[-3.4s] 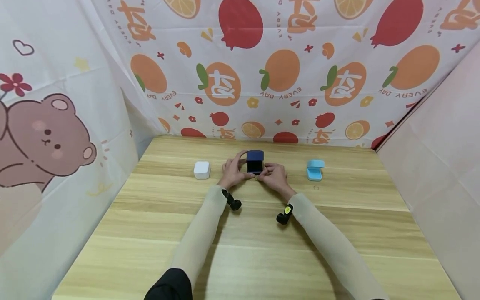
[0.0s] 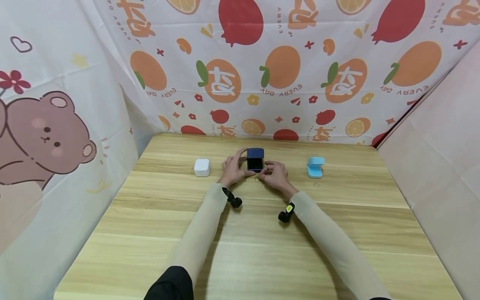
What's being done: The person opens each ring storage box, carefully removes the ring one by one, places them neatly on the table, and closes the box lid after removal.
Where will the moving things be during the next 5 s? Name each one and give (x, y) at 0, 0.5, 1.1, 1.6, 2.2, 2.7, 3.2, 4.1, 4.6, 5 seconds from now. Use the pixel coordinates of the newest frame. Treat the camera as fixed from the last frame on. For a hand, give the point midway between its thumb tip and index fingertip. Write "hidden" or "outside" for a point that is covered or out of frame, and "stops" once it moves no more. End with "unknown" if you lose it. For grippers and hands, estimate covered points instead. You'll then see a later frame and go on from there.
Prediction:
left hand: (238, 160) (238, 160) (238, 161) (236, 161) (227, 153) (225, 149) (219, 146) (197, 147) (186, 152) (180, 157)
right hand: (248, 176) (247, 174) (249, 170) (255, 161) (261, 150) (263, 139) (258, 134) (235, 134) (220, 141) (212, 151)

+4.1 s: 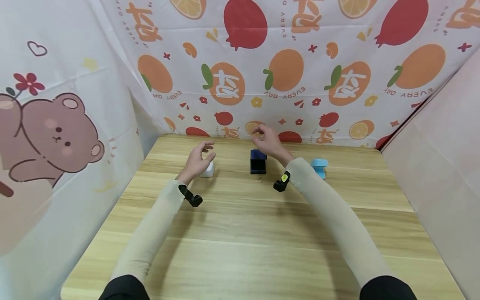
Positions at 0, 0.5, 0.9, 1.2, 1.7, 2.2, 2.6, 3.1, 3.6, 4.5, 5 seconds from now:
left hand: (201, 148) (191, 153) (185, 158) (185, 162) (187, 168) (189, 167) stops
right hand: (239, 135) (224, 142) (216, 152) (210, 157) (202, 165) (197, 167) (196, 167) stops

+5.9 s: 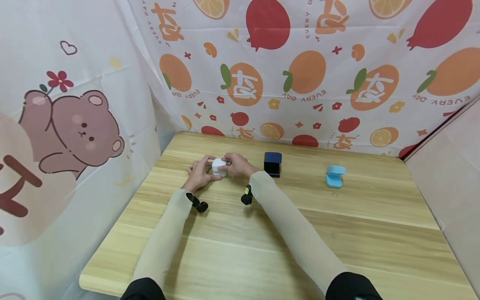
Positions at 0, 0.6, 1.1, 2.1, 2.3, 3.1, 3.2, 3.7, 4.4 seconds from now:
right hand: (207, 166) (207, 165) (207, 164) (207, 161) (207, 160) (207, 158) stops

